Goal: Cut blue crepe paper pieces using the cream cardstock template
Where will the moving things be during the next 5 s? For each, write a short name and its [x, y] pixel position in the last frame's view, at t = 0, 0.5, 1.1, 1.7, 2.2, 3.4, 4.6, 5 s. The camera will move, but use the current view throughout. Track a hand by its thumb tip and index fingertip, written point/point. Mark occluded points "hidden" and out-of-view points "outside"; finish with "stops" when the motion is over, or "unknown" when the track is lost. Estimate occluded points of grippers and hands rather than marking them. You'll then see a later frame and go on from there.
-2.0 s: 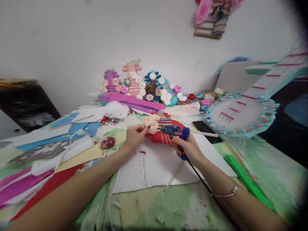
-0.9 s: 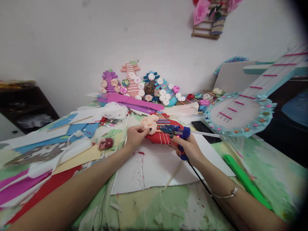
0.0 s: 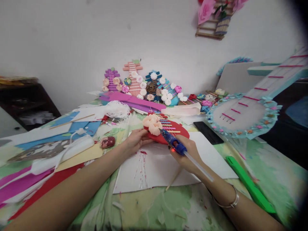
red paper lute with peach flowers: [166, 128] [164, 120] [168, 102] [171, 100] [169, 100] [170, 99] [170, 112] [170, 121]
blue hot glue gun: [175, 144] [189, 145] [187, 147] [185, 148] [184, 147] [182, 149] [195, 146] [192, 146]
left hand: [150, 132]/[153, 130] [147, 128]/[147, 123] [146, 128]/[146, 122] [146, 131]/[145, 124] [147, 131]/[145, 124] [147, 132]/[146, 125] [150, 132]/[149, 126] [155, 136]/[154, 130]
right hand: [172, 148]/[173, 147] [178, 148]/[179, 147] [176, 154]/[176, 151] [176, 155]/[180, 157] [176, 155]/[176, 155] [175, 155]/[177, 157] [179, 149]/[182, 150] [176, 150]/[173, 141]

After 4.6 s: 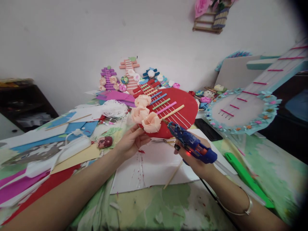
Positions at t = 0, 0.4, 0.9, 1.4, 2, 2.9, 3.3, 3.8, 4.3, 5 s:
red paper lute with peach flowers: [167, 109] [167, 119] [168, 119] [163, 119] [147, 112] [148, 110] [148, 110] [148, 110] [149, 110] [150, 112]
blue hot glue gun: [193, 143] [189, 144] [188, 143] [199, 142] [177, 145] stops
left hand: [147, 130]/[146, 124] [152, 135]/[151, 129] [154, 135]/[152, 130] [151, 135]/[149, 128] [145, 135]/[145, 128] [147, 135]/[148, 127] [146, 135]/[146, 127] [146, 134]/[146, 126] [147, 135]/[147, 127] [148, 136]/[149, 129]
right hand: [176, 147]/[179, 148] [173, 148]/[170, 139] [173, 148]/[170, 138] [179, 144]/[181, 136] [172, 148]/[176, 151] [173, 148]/[178, 151] [174, 147]/[177, 150] stops

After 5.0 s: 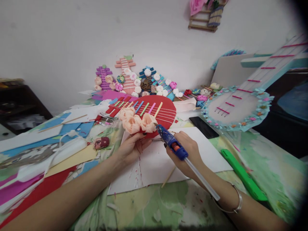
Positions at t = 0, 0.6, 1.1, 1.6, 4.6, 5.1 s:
red paper lute with peach flowers: [147, 111] [149, 112] [152, 114] [153, 114] [152, 109] [154, 111]
blue hot glue gun: [173, 143] [183, 141] [188, 137] [186, 138] [275, 176] [275, 176]
left hand: [145, 136]/[146, 128] [144, 134]/[145, 128] [148, 137]/[147, 130] [148, 139]/[148, 130] [139, 130]/[136, 123] [139, 130]/[136, 122]
right hand: [170, 146]/[173, 149] [173, 144]/[179, 149] [172, 141]/[171, 139] [170, 142]/[170, 139] unknown

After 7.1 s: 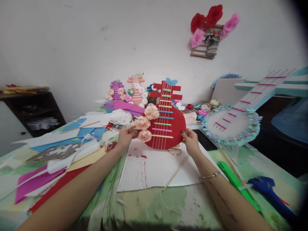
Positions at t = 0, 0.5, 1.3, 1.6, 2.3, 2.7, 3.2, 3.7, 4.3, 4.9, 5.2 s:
left hand: [141, 129]/[140, 126] [143, 132]/[142, 124] [146, 135]/[138, 127] [146, 135]/[139, 127] [141, 131]/[138, 130] [142, 131]/[138, 132] [143, 132]/[138, 128] [146, 138]/[145, 124] [146, 138]/[147, 125] [144, 137]/[145, 127] [151, 143]/[143, 126]

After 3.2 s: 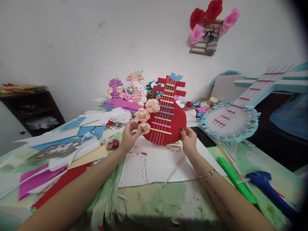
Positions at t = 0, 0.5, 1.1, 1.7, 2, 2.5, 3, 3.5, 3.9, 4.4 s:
red paper lute with peach flowers: [163, 122] [166, 120] [165, 122] [166, 122] [167, 121] [163, 126] [160, 127] [162, 123] [161, 120] [172, 87]
left hand: [143, 129]/[138, 126] [146, 135]/[144, 121] [146, 135]/[147, 122] [144, 134]/[145, 124] [151, 140]/[142, 123] [154, 143]/[157, 127] [153, 142]/[154, 125] [146, 131]/[141, 125] [142, 127]/[138, 120] [143, 131]/[142, 129]
right hand: [180, 128]/[180, 128] [181, 128]/[180, 129] [180, 129]/[180, 128] [180, 129]/[181, 128] [180, 131]/[181, 128] [174, 137]/[174, 132] [173, 137]/[172, 133] [179, 129]/[180, 126] [176, 129]/[178, 127] [181, 91]/[183, 91]

